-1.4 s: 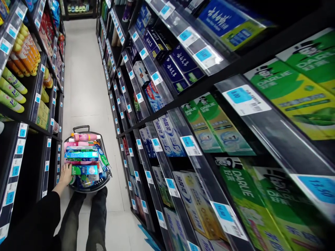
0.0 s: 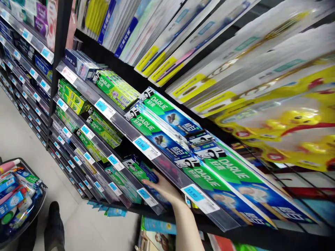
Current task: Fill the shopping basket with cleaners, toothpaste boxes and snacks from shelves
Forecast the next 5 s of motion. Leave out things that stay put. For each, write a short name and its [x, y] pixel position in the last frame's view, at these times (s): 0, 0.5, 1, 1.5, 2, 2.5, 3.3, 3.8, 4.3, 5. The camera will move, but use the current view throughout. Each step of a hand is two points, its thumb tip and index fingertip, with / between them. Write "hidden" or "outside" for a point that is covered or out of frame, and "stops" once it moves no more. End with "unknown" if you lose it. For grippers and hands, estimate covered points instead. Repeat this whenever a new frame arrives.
green Darlie tea toothpaste box: hidden [105, 132] [99, 151] outside [110, 243] [117, 243] outside [117, 232] [101, 209] outside
right hand: [143, 176]/[144, 169] [115, 144]/[118, 138] [114, 163]/[115, 159] outside/[146, 243] outside/[136, 234] outside/[144, 233] outside [127, 231]/[118, 200] [106, 214]/[99, 191] [10, 219]/[10, 193]

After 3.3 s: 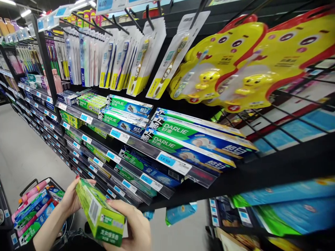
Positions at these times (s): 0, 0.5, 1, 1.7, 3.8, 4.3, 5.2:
green Darlie tea toothpaste box: [97, 209] [105, 195] [94, 184] [35, 213] [33, 217] stops
green Darlie tea toothpaste box: hidden hidden hidden hidden hidden [96, 132] [100, 203]
left hand: [82, 176]/[93, 180] [98, 205]/[95, 186] [90, 192]/[86, 177] [18, 242]/[20, 224] unknown
right hand: [99, 231]/[106, 202] [113, 195]/[112, 181] [101, 190]/[99, 179] [45, 206]/[44, 191] [106, 161]/[107, 161] [101, 136]/[104, 133] [126, 195]/[122, 189]

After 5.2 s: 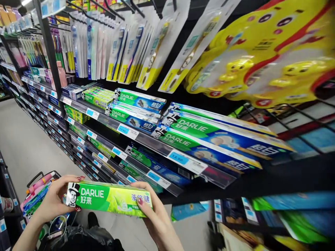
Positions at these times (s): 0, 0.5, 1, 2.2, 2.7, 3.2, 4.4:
green Darlie tea toothpaste box: [109, 199] [110, 202] [99, 202] [109, 216] [105, 221] [93, 205] [95, 205]
left hand: [76, 204]/[79, 181] [83, 192]/[83, 176] [87, 190]/[84, 175] [110, 242]/[106, 200] [106, 234]/[101, 200] [97, 210]/[88, 198] [81, 181]/[90, 185]
right hand: [137, 194]/[132, 187] [121, 225]/[129, 197] [95, 227]/[101, 195] unknown

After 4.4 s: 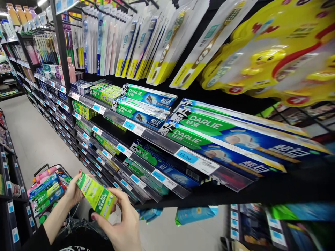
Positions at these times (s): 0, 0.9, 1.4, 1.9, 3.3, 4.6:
green Darlie tea toothpaste box: [96, 194] [103, 195] [101, 194] [97, 199] [111, 192] [99, 186]
left hand: [84, 171]/[92, 177] [71, 193]/[72, 173] [79, 202]/[74, 178] [97, 205]/[92, 188] [81, 195]/[79, 177] [73, 174]/[75, 176]
right hand: [95, 211]/[105, 190] [126, 207]/[129, 188] [122, 201]/[126, 185] [104, 200]/[105, 183] [127, 197]/[131, 183] [124, 193]/[122, 178]

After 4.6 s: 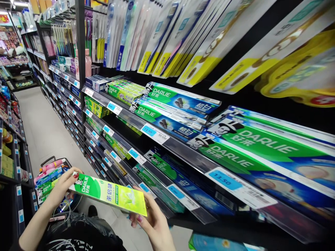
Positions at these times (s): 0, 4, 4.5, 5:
green Darlie tea toothpaste box: [107, 193] [47, 181] stops

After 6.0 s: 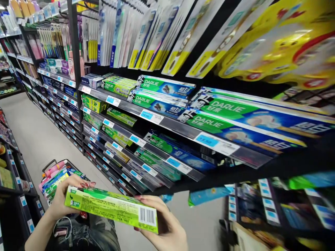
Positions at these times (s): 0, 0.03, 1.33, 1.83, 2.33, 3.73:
green Darlie tea toothpaste box: [111, 208] [111, 209] [95, 222] [97, 222] [101, 205] [101, 218]
left hand: [80, 216]/[81, 188] [81, 216]/[81, 189] [92, 206]/[93, 188] [92, 207]/[93, 187] [77, 199]/[77, 178] [103, 239]/[95, 207]
right hand: [134, 219]/[139, 203] [134, 219]/[139, 204] [89, 239]/[87, 222] [89, 240]/[91, 225] [119, 231]/[127, 210] unknown

